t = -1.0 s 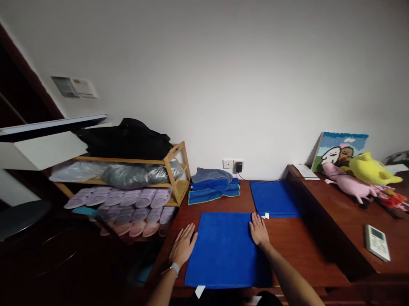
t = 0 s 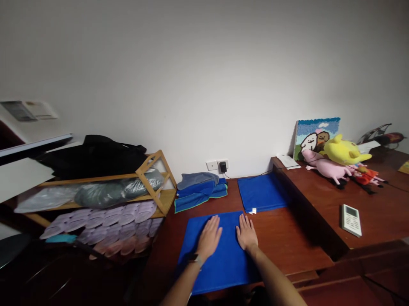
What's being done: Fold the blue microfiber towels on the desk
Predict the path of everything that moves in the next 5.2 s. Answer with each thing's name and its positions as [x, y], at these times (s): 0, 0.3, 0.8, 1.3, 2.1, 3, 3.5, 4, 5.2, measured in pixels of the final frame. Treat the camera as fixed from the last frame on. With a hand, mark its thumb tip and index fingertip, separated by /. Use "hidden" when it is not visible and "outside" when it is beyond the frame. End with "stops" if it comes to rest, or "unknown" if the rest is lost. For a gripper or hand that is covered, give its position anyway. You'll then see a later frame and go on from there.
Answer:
left hand: [219, 231]/[219, 218] [238, 233]/[235, 220] [183, 246]/[181, 234] [179, 247]/[181, 237] [198, 239]/[200, 227] [190, 255]/[187, 239] [192, 252]/[188, 238] [233, 251]/[232, 233] [191, 260]/[186, 244]
right hand: [238, 226]/[240, 216] [238, 228]/[239, 217] [237, 228]/[240, 217] [237, 231]/[241, 220] [237, 239]/[242, 226] [237, 241]/[242, 227] [240, 252]/[244, 237] [240, 250]/[243, 236] [244, 266]/[246, 248]

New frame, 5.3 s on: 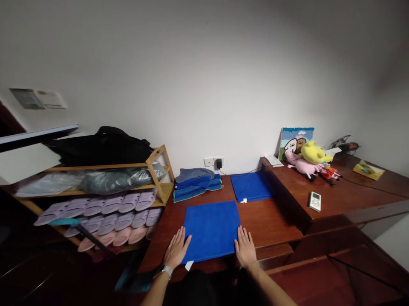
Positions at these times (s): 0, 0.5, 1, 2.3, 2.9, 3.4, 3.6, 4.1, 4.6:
left hand: [190, 237]/[185, 226] [240, 239]/[239, 224] [191, 244]/[186, 231] [235, 233]/[233, 221] [191, 237]/[185, 225] [190, 237]/[186, 224] [193, 233]/[189, 220] [227, 224]/[224, 214] [189, 231]/[186, 220]
right hand: [236, 240]/[238, 228] [237, 243]/[237, 230] [236, 242]/[238, 230] [234, 231]/[234, 221] [233, 227]/[235, 218] [230, 219]/[234, 211] stops

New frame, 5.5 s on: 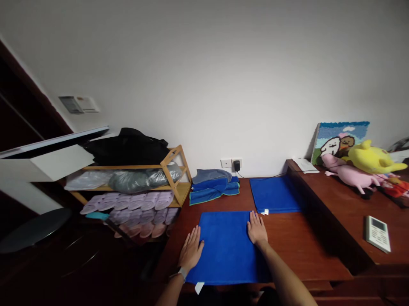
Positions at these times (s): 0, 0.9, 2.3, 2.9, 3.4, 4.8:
left hand: [201, 240]/[200, 226] [226, 223]/[223, 212] [220, 221]/[216, 210] [211, 221]/[208, 212] [228, 221]/[226, 210] [203, 228]/[200, 218]

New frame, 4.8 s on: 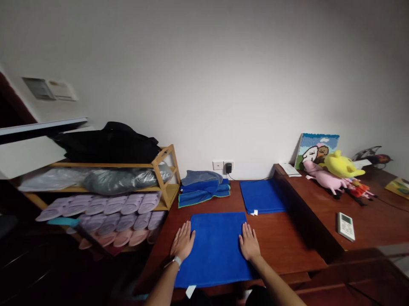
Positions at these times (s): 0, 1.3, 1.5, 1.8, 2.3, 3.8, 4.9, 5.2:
left hand: [194, 232]/[190, 222] [197, 244]/[192, 230] [197, 244]/[193, 230] [196, 243]/[193, 230] [198, 240]/[194, 226] [198, 254]/[192, 239] [193, 260]/[188, 245] [190, 262]/[186, 246]
right hand: [240, 236]/[244, 225] [240, 236]/[244, 225] [241, 236]/[245, 225] [242, 245]/[245, 233] [242, 245]/[245, 232] [244, 259]/[247, 243] stops

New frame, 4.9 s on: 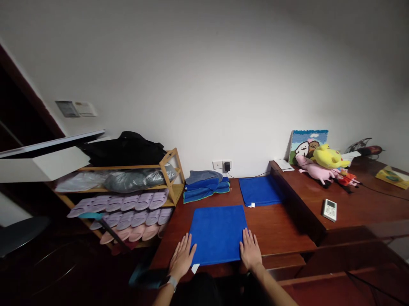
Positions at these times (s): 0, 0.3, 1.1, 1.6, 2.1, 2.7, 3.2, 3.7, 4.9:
left hand: [197, 245]/[193, 233] [195, 246]/[191, 234] [238, 236]/[237, 222] [203, 234]/[198, 224] [199, 235]/[194, 225] [215, 225]/[213, 214] [215, 226]/[212, 216] [202, 227]/[198, 217] [231, 214]/[229, 206]
right hand: [241, 242]/[243, 230] [241, 239]/[243, 228] [240, 233]/[241, 223] [240, 232]/[243, 222] [239, 223]/[241, 214] [239, 221]/[241, 213] [239, 221]/[241, 213] [237, 216]/[239, 208] [238, 213]/[239, 205]

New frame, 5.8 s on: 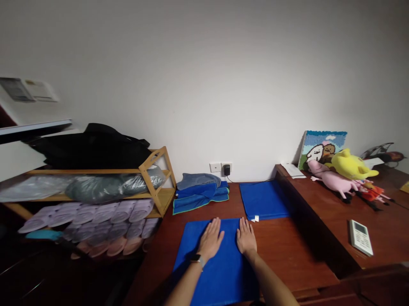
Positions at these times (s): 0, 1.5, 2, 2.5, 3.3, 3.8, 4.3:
left hand: [222, 233]/[220, 220] [219, 236]/[215, 224] [195, 239]/[190, 228] [200, 241]/[197, 227] [193, 255]/[187, 240] [194, 254]/[188, 240] [218, 255]/[214, 238]
right hand: [239, 230]/[241, 220] [238, 230]/[241, 220] [239, 232]/[242, 221] [239, 242]/[242, 229] [239, 242]/[243, 230] [241, 256]/[243, 242] [242, 256]/[244, 241]

